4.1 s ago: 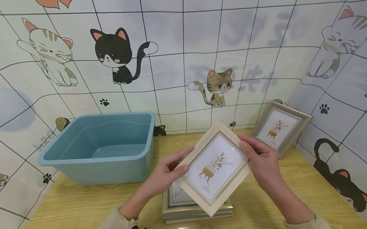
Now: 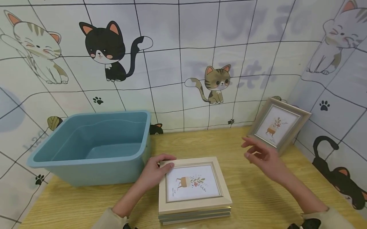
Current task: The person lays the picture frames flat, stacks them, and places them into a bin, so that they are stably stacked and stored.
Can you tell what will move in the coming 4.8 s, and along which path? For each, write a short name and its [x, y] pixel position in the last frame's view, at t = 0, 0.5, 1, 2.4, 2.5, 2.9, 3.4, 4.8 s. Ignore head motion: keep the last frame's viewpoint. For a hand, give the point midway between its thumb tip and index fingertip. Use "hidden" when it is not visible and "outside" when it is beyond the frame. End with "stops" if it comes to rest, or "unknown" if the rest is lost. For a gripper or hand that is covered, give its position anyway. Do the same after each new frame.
silver-gray picture frame: [277, 126] [277, 126] [277, 126] [271, 134] [269, 136] [264, 135] [257, 133] [211, 173]
left hand: [177, 162] [177, 162] [176, 162] [177, 162] [177, 161] [179, 161] [183, 153] [197, 147]
right hand: [247, 146] [281, 118] [300, 101] [288, 114] [288, 116] [288, 116] [288, 113] [238, 138]

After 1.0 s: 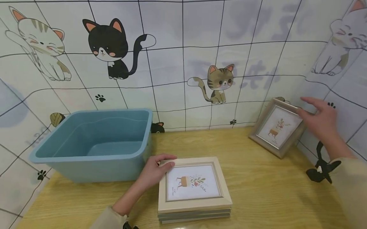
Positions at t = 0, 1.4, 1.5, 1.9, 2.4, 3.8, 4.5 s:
silver-gray picture frame: [279, 127] [273, 136] [271, 138] [267, 136] [260, 134] [212, 174] [215, 173]
left hand: [177, 161] [178, 161] [178, 161] [180, 160] [184, 152] [199, 147] [201, 152]
right hand: [304, 102] [292, 116] [291, 118] [292, 118] [292, 114] [240, 138] [243, 138]

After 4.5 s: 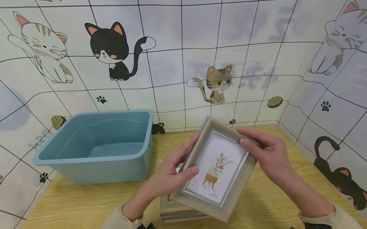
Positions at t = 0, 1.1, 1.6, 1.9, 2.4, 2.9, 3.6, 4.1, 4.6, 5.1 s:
silver-gray picture frame: [214, 169] [223, 160] [224, 159] [222, 157] [215, 159] [206, 170] [198, 175] [196, 176] stops
left hand: [201, 151] [198, 154] [196, 153] [192, 151] [185, 147] [179, 148] [174, 151] [172, 152] [172, 154] [180, 155]
right hand: [242, 136] [254, 130] [256, 131] [254, 133] [248, 141] [240, 163] [231, 176] [229, 177] [228, 174] [231, 170]

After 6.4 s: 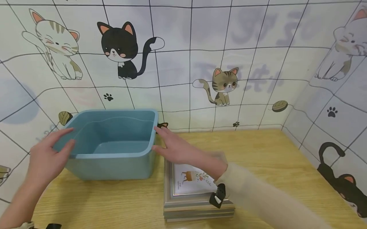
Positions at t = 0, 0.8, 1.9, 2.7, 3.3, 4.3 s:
blue plastic bin: [109, 144] [109, 144] [122, 142] [138, 138] [151, 137] [177, 134]
left hand: [73, 134] [59, 137] [75, 137] [93, 132] [109, 130] [139, 128]
right hand: [155, 135] [149, 134] [165, 127] [179, 124] [192, 124] [219, 124]

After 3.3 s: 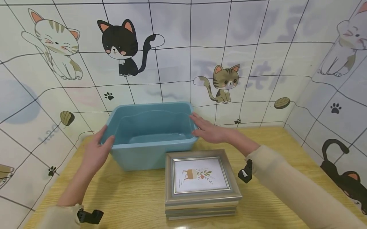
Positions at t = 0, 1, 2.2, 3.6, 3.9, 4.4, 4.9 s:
blue plastic bin: [153, 135] [180, 132] [191, 129] stops
left hand: [110, 129] [140, 127] [138, 130] [170, 172] [172, 172] stops
right hand: [193, 123] [221, 121] [236, 123] [230, 172] stops

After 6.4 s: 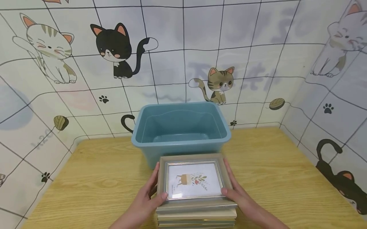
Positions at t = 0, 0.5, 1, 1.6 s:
cream wooden picture frame: [197, 214] [200, 214] [202, 214] [203, 205]
silver-gray picture frame: [194, 179] [197, 178] [197, 174] [197, 162]
left hand: [166, 176] [168, 173] [165, 169] [160, 157]
right hand: [226, 171] [230, 169] [235, 163] [237, 149]

